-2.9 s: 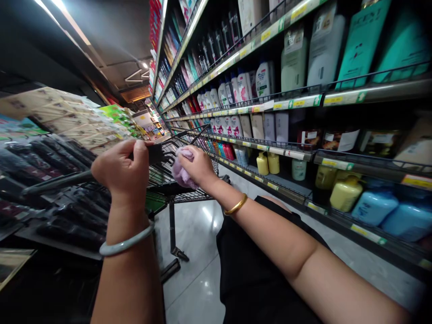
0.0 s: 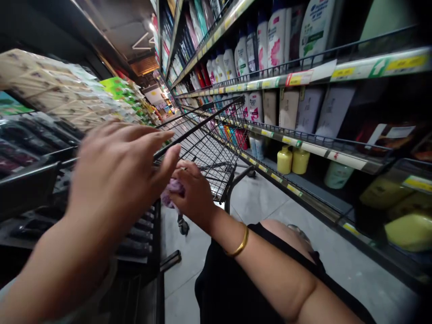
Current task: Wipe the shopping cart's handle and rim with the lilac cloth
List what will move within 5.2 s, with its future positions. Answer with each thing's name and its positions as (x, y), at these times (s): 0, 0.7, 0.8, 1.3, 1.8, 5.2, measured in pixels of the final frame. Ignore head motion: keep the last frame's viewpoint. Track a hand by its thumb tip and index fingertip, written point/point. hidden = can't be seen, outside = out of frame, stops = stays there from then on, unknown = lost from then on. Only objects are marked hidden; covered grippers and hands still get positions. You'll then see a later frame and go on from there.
lilac cloth: (171, 191) (191, 190) (199, 190) (206, 192) (208, 197) hidden
black wire shopping cart: (177, 162) (188, 162) (189, 163) (190, 164) (191, 163) (171, 179)
left hand: (184, 147)/(176, 144) (182, 147)/(170, 150) (182, 146)/(170, 150) (180, 146)/(167, 150) (176, 147)/(164, 157) (164, 230)/(128, 192)
right hand: (166, 187)/(165, 175) (187, 188)/(188, 179) (195, 186)/(197, 179) (205, 185)/(206, 181) (209, 186)/(209, 186) unknown

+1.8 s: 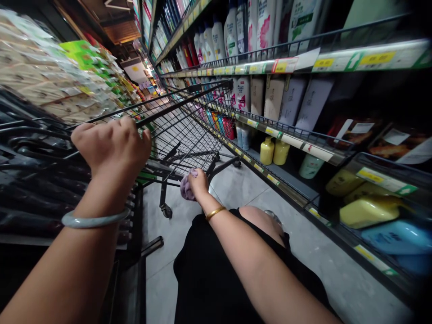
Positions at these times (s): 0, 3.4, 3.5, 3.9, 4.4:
lilac cloth: (188, 185) hidden (117, 185) outside (75, 210)
black wire shopping cart: (163, 149) (129, 163) (129, 163) (129, 163) (126, 177)
left hand: (145, 130)/(131, 140) (120, 217)/(68, 176) (148, 222)/(93, 179) (21, 210)/outside (95, 210)/(46, 199)

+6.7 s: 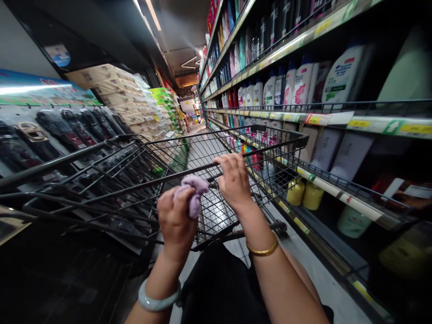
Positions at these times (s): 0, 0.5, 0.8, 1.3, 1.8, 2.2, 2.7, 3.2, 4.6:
lilac cloth: (193, 193) (185, 188) (204, 199) (213, 202) (207, 196) (220, 195) (229, 195) (227, 191) (228, 152)
black wire shopping cart: (184, 184) (182, 184) (181, 186) (180, 184) (178, 180) (179, 178) (184, 177) (187, 179) (201, 176)
left hand: (194, 200)/(193, 191) (192, 195)/(188, 185) (201, 204)/(203, 194) (211, 204)/(215, 195) (204, 201)/(207, 190) (212, 201)/(218, 192) (222, 202)/(231, 192) (223, 199)/(230, 188) (235, 163)/(220, 134)
right hand: (225, 174)/(211, 161) (224, 174)/(212, 160) (224, 175)/(212, 160) (225, 174)/(212, 159) (231, 171)/(215, 157) (237, 170)/(227, 152) (239, 169)/(226, 152) (240, 169)/(227, 151) (230, 160)/(237, 138)

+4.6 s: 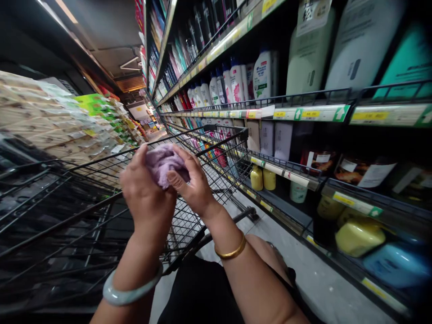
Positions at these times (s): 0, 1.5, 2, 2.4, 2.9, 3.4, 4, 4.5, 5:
lilac cloth: (165, 166) (230, 156) (229, 157) (237, 173) (231, 177) (222, 175) (210, 172) (197, 178) (210, 175)
black wire shopping cart: (132, 202) (158, 198) (167, 195) (169, 196) (170, 197) (168, 194) (168, 188) stops
left hand: (177, 175)/(148, 148) (190, 163)/(170, 179) (190, 162)/(169, 176) (191, 162)/(171, 174) (192, 159)/(173, 170) (195, 156)/(176, 163) (198, 153)/(180, 158) (201, 150)/(184, 155) unknown
right hand: (170, 173)/(172, 149) (230, 153)/(231, 147) (234, 153)/(234, 147) (239, 163)/(238, 159) (233, 168)/(236, 159) unknown

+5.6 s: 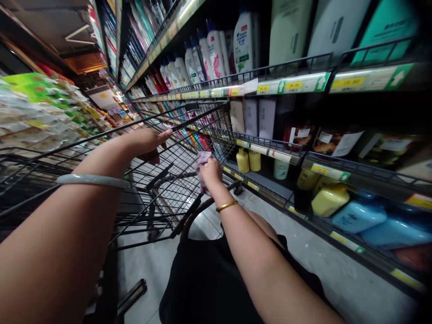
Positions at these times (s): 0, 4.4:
lilac cloth: (203, 168) (188, 174)
right hand: (200, 167)/(197, 166) (187, 175)/(191, 165)

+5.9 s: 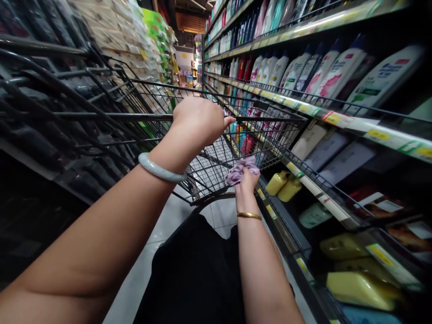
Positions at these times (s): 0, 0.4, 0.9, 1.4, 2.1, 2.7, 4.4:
lilac cloth: (242, 170) (240, 165) (233, 168) (231, 162) (185, 144) (181, 156) hidden
black wire shopping cart: (196, 148) (195, 148) (195, 149) (191, 139) (166, 142) (161, 139) (174, 143)
left hand: (236, 119)/(214, 124) (238, 117)/(212, 123) (236, 119)/(214, 123) (177, 116)/(140, 127) (174, 116)/(148, 131) (164, 107)/(148, 129) (175, 121)/(136, 135)
right hand: (241, 164)/(249, 163) (237, 165)/(247, 160) (232, 166)/(242, 160) (231, 163)/(240, 153) (191, 157)/(193, 138) (187, 167)/(189, 151) unknown

